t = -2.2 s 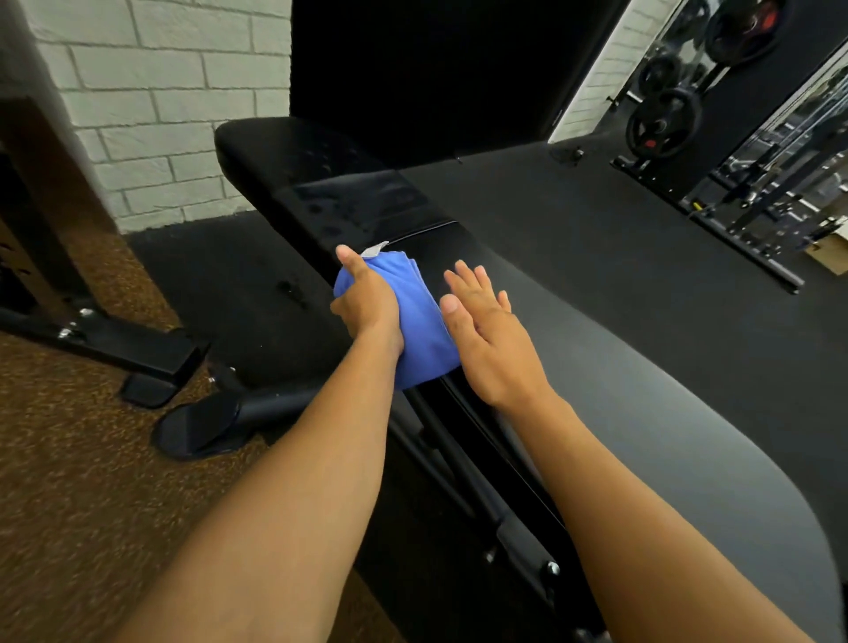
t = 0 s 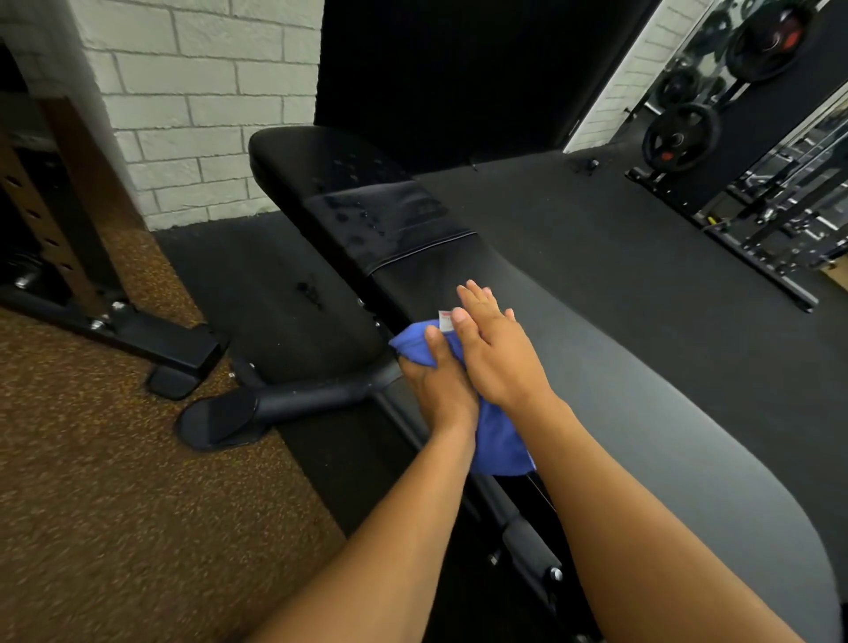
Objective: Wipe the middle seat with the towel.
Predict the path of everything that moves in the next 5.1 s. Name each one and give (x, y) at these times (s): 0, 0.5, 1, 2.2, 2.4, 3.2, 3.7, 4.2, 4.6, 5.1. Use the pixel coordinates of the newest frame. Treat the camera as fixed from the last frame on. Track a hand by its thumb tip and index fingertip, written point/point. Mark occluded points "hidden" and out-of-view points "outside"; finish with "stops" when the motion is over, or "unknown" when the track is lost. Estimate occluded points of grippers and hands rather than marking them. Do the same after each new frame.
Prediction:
blue microfiber towel: (474, 395) (458, 408) (452, 319) (481, 272) (460, 280) (487, 273) (488, 274) (495, 285) (475, 285) (434, 281)
left hand: (435, 329)/(420, 336) (409, 343)/(417, 354) (431, 212)/(423, 201) (414, 204)/(420, 204) (428, 199)/(433, 199) (447, 228)/(437, 228) (449, 228)/(437, 227) (445, 226)/(446, 218) (439, 207)/(430, 211) (439, 201)/(429, 206)
right hand: (457, 312)/(460, 287) (451, 336)/(442, 328) (492, 269)/(516, 257) (436, 227)/(474, 224) (411, 248)/(445, 230) (457, 243)/(486, 238) (448, 255)/(478, 231) (452, 260)/(485, 237) (431, 262)/(458, 237) (401, 266)/(401, 241)

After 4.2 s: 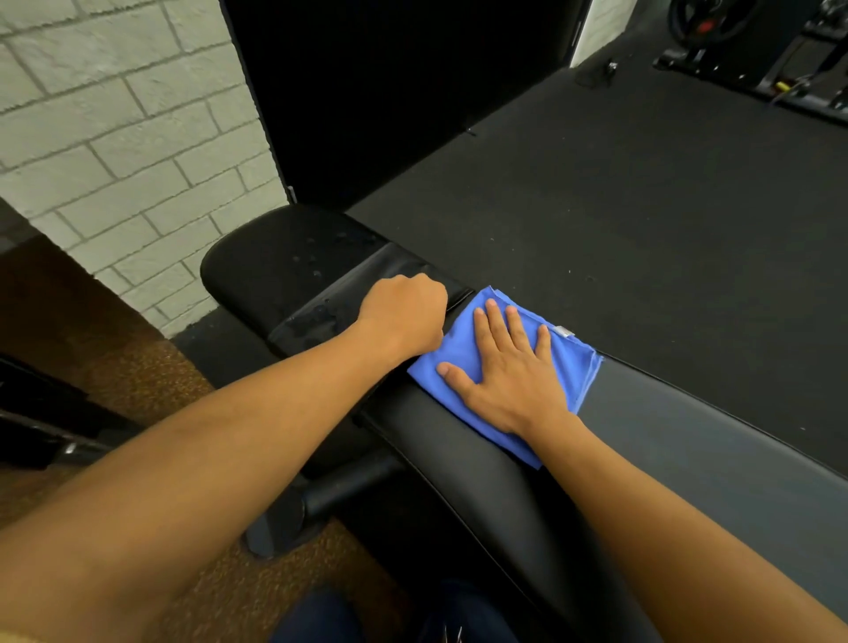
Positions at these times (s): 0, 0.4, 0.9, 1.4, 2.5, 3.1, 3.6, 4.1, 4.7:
blue microfiber towel: (506, 371) (482, 379) (432, 389) (461, 351) (428, 387) (498, 356) (525, 415) (491, 392) (393, 327)
left hand: (429, 314)/(424, 317) (414, 297)/(407, 304) (414, 289)/(403, 301) (414, 290)/(406, 295) (412, 290)/(401, 301) (418, 302)/(409, 306) (478, 376)/(437, 394) (415, 387)/(408, 373) (303, 328)/(316, 312)
right hand: (446, 361)/(482, 306) (421, 375)/(449, 318) (388, 393)/(384, 348) (407, 332)/(406, 296) (378, 394)/(388, 364) (455, 350)/(461, 306) (520, 337)/(540, 298) (494, 317)/(509, 315) (335, 324)/(373, 287)

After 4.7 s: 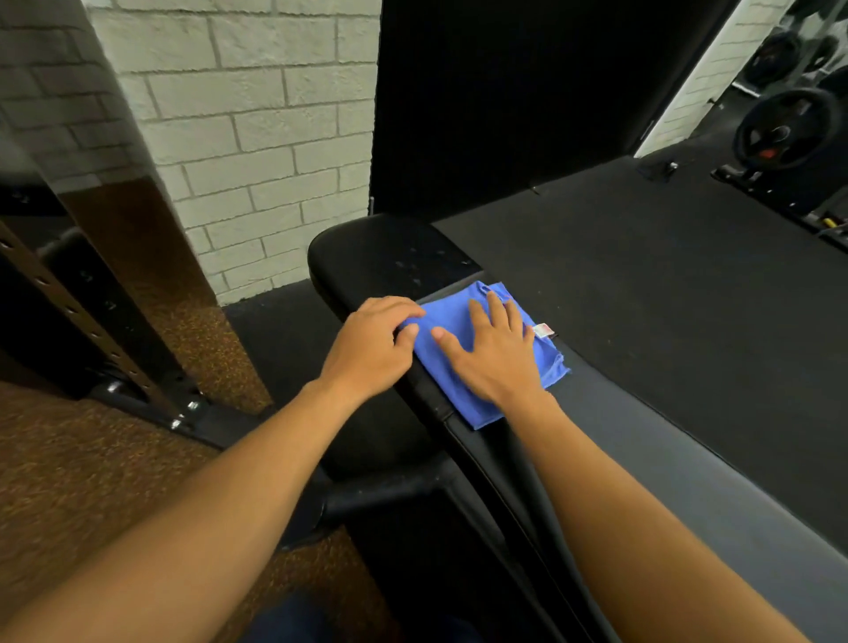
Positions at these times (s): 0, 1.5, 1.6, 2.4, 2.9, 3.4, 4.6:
blue microfiber towel: (486, 349) (482, 301) (480, 302) (446, 357) (473, 298) (474, 308) (495, 319)
left hand: (408, 327)/(419, 316) (383, 310)/(389, 292) (381, 312)/(387, 295) (365, 337)/(374, 319) (369, 319)/(377, 300) (408, 293)/(424, 288) (493, 242)/(491, 233)
right hand: (438, 331)/(471, 307) (459, 278)/(490, 268) (457, 281)/(489, 266) (394, 340)/(438, 303) (439, 278)/(476, 263) (438, 317)/(473, 282) (506, 276)/(515, 273)

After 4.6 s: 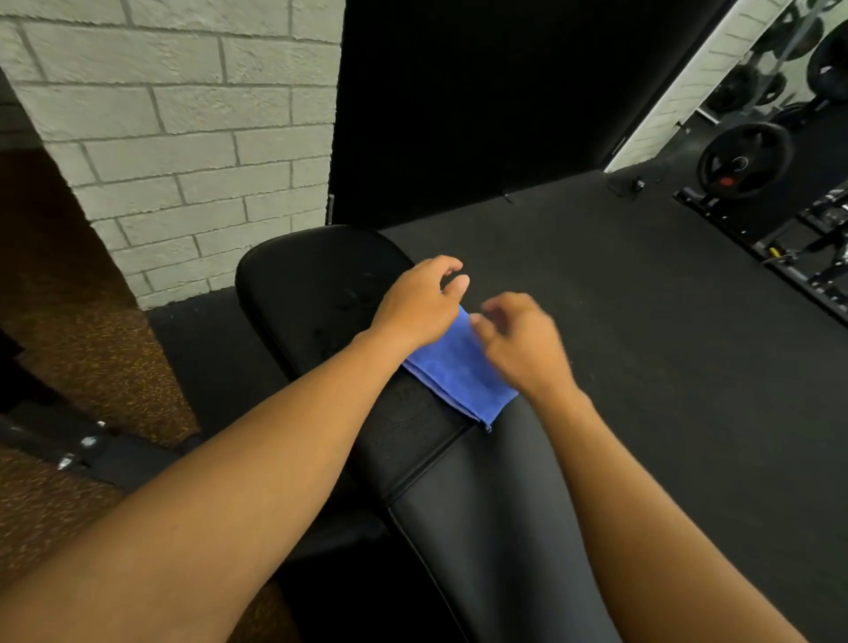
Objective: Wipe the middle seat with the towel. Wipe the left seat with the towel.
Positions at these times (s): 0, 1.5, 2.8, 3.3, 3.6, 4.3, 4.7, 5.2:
blue microfiber towel: (458, 367) (466, 348) (491, 374) (478, 359) (468, 370) (353, 438) (240, 489) (333, 477)
left hand: (461, 277)/(460, 263) (399, 290)/(414, 290) (408, 325)/(416, 313) (407, 323)/(415, 312) (404, 321)/(414, 311) (332, 442)/(330, 429) (184, 468)/(202, 443) (282, 460)/(304, 448)
right hand: (474, 318)/(485, 314) (429, 289)/(439, 328) (478, 312)/(468, 335) (468, 301)/(469, 320) (473, 315)/(465, 341) (325, 387)/(326, 354) (315, 401)/(319, 364) (338, 370)/(344, 353)

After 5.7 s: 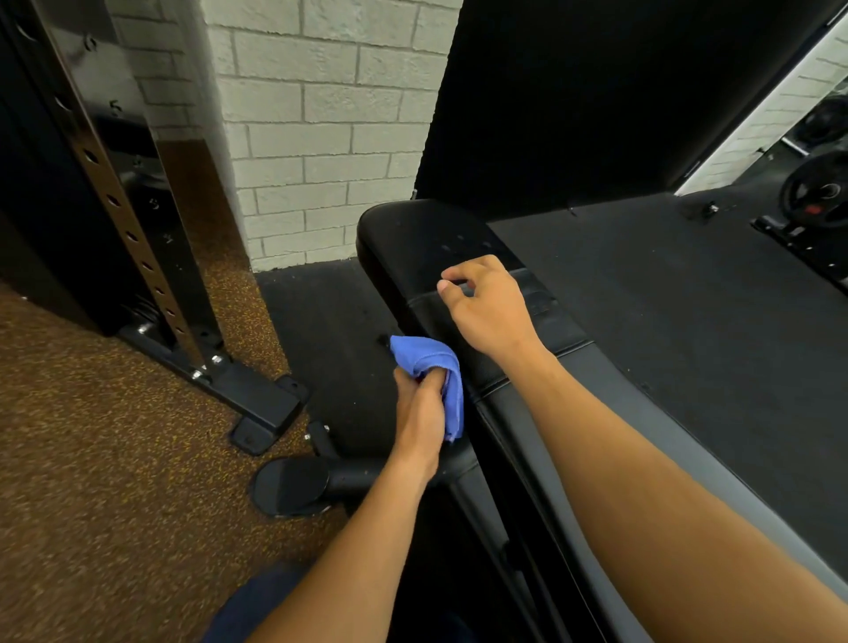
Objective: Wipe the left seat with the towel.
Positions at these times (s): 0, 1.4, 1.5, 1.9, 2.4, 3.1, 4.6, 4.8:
blue microfiber towel: (435, 375) (441, 376) (435, 364) (408, 328) (447, 365) (395, 288) (434, 255) (435, 255)
left hand: (439, 364)/(430, 358) (426, 334)/(465, 353) (418, 320)/(457, 339) (383, 288)/(430, 316) (415, 309)/(439, 330) (355, 218)/(402, 257) (387, 215)/(397, 211) (394, 213)/(404, 206)
right hand: (442, 281)/(442, 275) (436, 275)/(433, 276) (430, 278)/(432, 271) (461, 284)/(469, 271) (456, 270)/(464, 260) (420, 253)/(428, 239) (385, 271)/(386, 246) (385, 280)/(393, 227)

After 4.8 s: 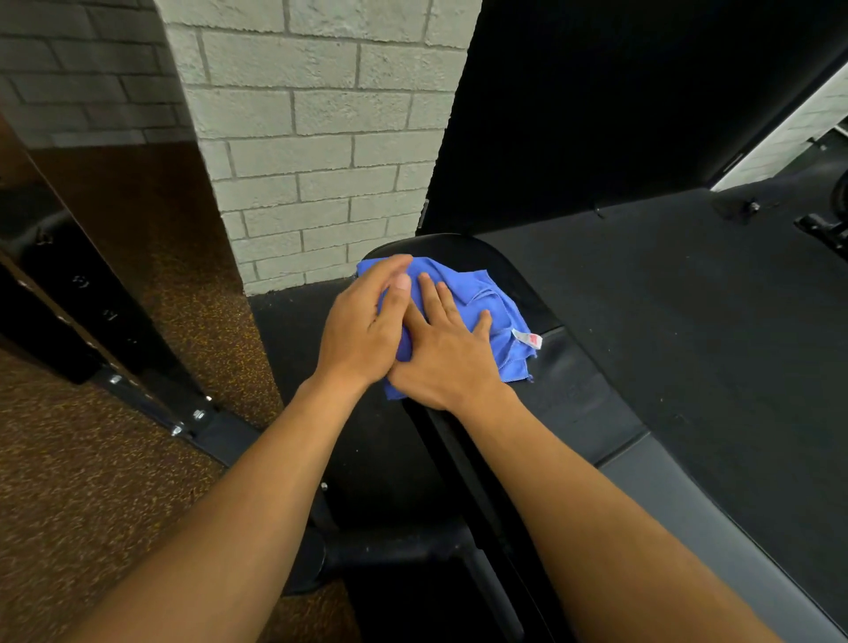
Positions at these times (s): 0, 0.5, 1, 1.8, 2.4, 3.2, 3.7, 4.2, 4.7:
blue microfiber towel: (450, 321) (482, 276) (438, 296) (424, 304) (449, 267) (434, 263) (424, 305) (447, 300) (481, 294)
left hand: (399, 278)/(412, 262) (366, 254)/(378, 243) (332, 271)/(346, 260) (323, 261)/(336, 250) (353, 254)/(364, 244) (313, 254)/(327, 239) (455, 322)/(477, 322) (507, 339)/(516, 342) (516, 332)/(526, 347)
right hand: (387, 356)/(399, 283) (443, 279)/(444, 246) (390, 311)/(382, 270) (387, 327)/(374, 286) (403, 272)/(406, 239) (394, 274)/(389, 240) (529, 315)/(525, 327) (526, 359)/(534, 352) (541, 344)/(541, 341)

